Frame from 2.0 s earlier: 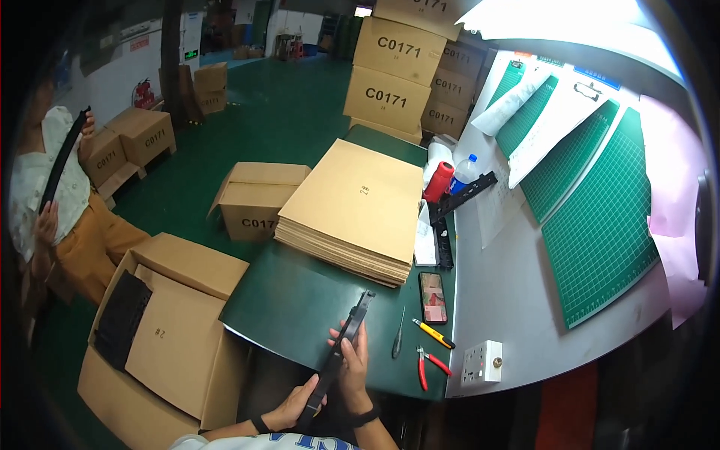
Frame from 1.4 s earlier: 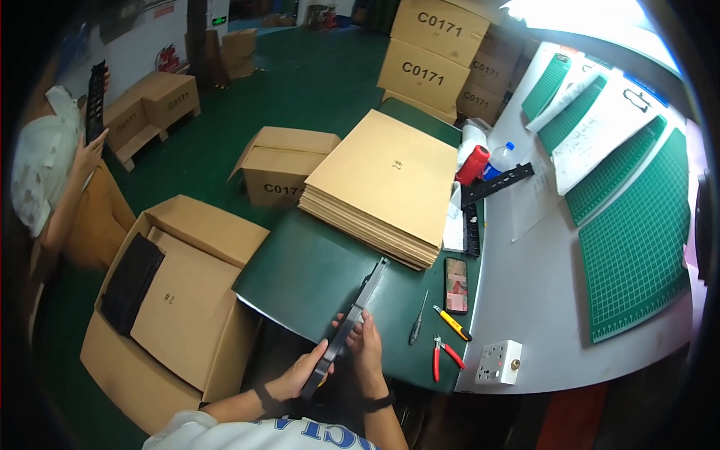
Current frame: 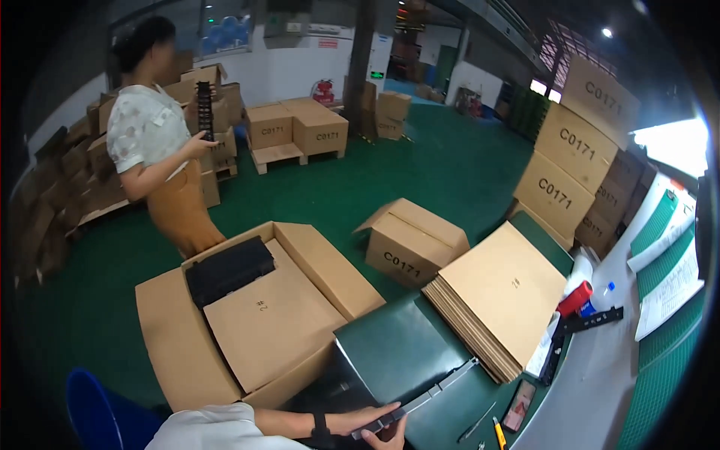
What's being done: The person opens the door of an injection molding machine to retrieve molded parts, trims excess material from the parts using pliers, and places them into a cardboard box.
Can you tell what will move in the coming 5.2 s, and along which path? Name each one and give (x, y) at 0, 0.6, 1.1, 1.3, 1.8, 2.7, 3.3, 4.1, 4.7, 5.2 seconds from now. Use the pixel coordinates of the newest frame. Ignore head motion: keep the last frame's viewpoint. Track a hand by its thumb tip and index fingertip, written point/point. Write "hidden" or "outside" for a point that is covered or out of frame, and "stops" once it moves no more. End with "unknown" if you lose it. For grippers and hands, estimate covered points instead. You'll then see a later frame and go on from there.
long black perforated plastic part: (414, 403) (420, 382) (426, 380) (426, 393) (426, 396) (420, 386) (415, 394) (407, 387) (414, 394) (414, 394)
thin metal file with dark handle: (475, 425) (475, 425) (475, 425) (475, 425) (475, 425) (475, 425) (475, 415) (400, 415) hidden hidden
left hand: (394, 404)/(393, 424) (392, 403)/(393, 412) (396, 394)/(399, 407) (399, 400)/(401, 416) (401, 402)/(413, 415) (384, 399)/(402, 405) (392, 398)/(382, 422) (384, 393)/(385, 412) (394, 397)/(386, 419) (394, 396)/(387, 417)
right hand: (364, 430)/(397, 408) (349, 421)/(390, 400) (353, 418)/(394, 394) (355, 437)/(399, 409) (377, 417)/(387, 407) (356, 420)/(374, 393) (465, 417)/(475, 423) (383, 411)/(399, 411) outside/(370, 436) outside/(367, 439)

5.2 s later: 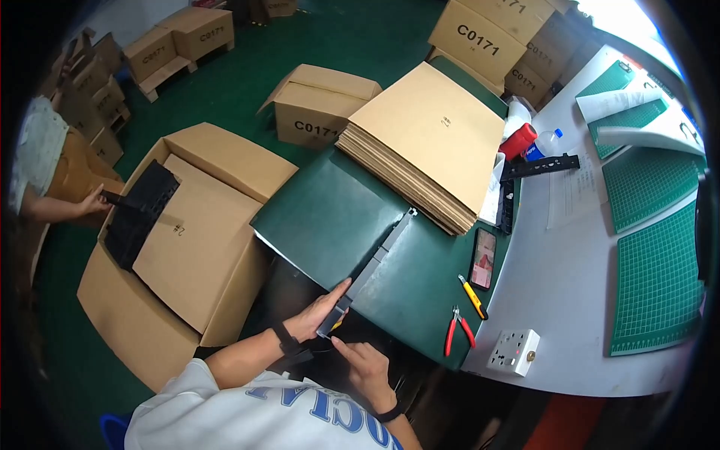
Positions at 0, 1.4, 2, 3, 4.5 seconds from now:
long black perforated plastic part: (367, 272) (370, 268) (368, 268) (370, 271) (359, 291)
yellow utility knife: (338, 323) (332, 323) (332, 322) (334, 323) (314, 340)
left hand: (346, 279)/(347, 306) (346, 279)/(350, 297) (345, 276)/(346, 299) (347, 278)/(347, 302) (332, 301)/(323, 326)
right hand: (353, 357)/(335, 340) (386, 309)/(373, 285) (371, 321)/(356, 302) (367, 330)/(354, 311) (403, 299)/(395, 272)

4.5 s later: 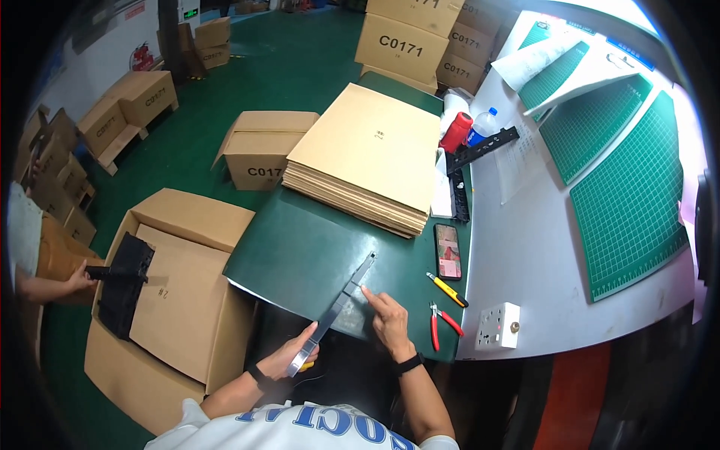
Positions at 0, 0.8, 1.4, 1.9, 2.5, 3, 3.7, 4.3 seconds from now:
long black perforated plastic part: (335, 312) (330, 317) (355, 305) (361, 237) (355, 291) (363, 303) (360, 299) (363, 297)
yellow utility knife: (306, 366) (296, 374) hidden hidden (359, 353) (338, 362) (337, 358) (336, 355)
left hand: (313, 327)/(311, 351) (304, 336)/(300, 362) (317, 332)/(298, 343) (330, 278)/(325, 268) (342, 318)/(360, 333) (338, 321)/(349, 347) (340, 314)/(349, 340) (342, 314)/(349, 340)
right hand: (379, 309)/(363, 286) (371, 327)/(352, 306) (407, 275)/(404, 273) (446, 304)/(447, 294) (349, 365)/(364, 350) (346, 343)/(357, 332) (360, 380)/(342, 364) (361, 372)/(344, 357)

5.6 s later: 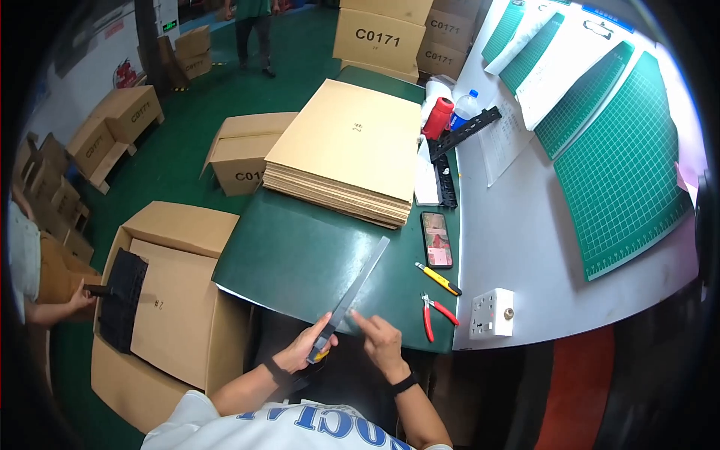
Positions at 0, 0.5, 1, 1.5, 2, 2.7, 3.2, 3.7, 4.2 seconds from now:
long black perforated plastic part: (350, 298) (331, 325) (331, 325) (303, 318) (284, 326) (260, 312) (267, 290) (229, 308) (123, 313)
thin metal file with dark handle: hidden hidden hidden (387, 275) (399, 288) stops
yellow utility knife: (321, 354) (292, 378) (286, 376) (271, 376) (272, 380) (253, 340) (252, 333) hidden hidden
left hand: (325, 315)/(333, 341) (302, 340)/(304, 369) (295, 343)/(298, 370) (279, 335)/(288, 367) (276, 339)/(290, 369) (238, 332)/(257, 323) (275, 346)/(258, 317) (244, 318)/(235, 297) (149, 313)/(145, 306)
right hand: (370, 331)/(353, 311) (392, 301)/(379, 277) (392, 294)/(385, 271) (389, 282)/(391, 259) (311, 291)/(311, 281) (304, 279)/(278, 271) (284, 286)/(288, 273) (268, 302)/(280, 273) (299, 298)/(310, 277)

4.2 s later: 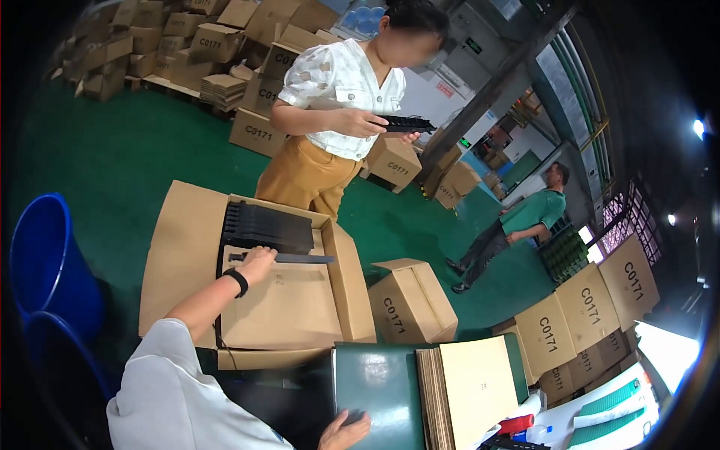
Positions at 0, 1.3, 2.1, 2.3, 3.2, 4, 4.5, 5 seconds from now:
long black perforated plastic part: (283, 259) (274, 253) stops
yellow utility knife: hidden (273, 233) (304, 227) (332, 231) hidden (377, 380) stops
left hand: (266, 264)/(270, 258) (277, 262)/(284, 233) (315, 250)/(313, 226) (330, 260)/(337, 234) (348, 413)/(365, 397) (370, 407)/(380, 386) stops
right hand: (345, 413)/(366, 415) (346, 415)/(366, 414) (513, 396)/(541, 397) (540, 382)/(563, 386) unknown

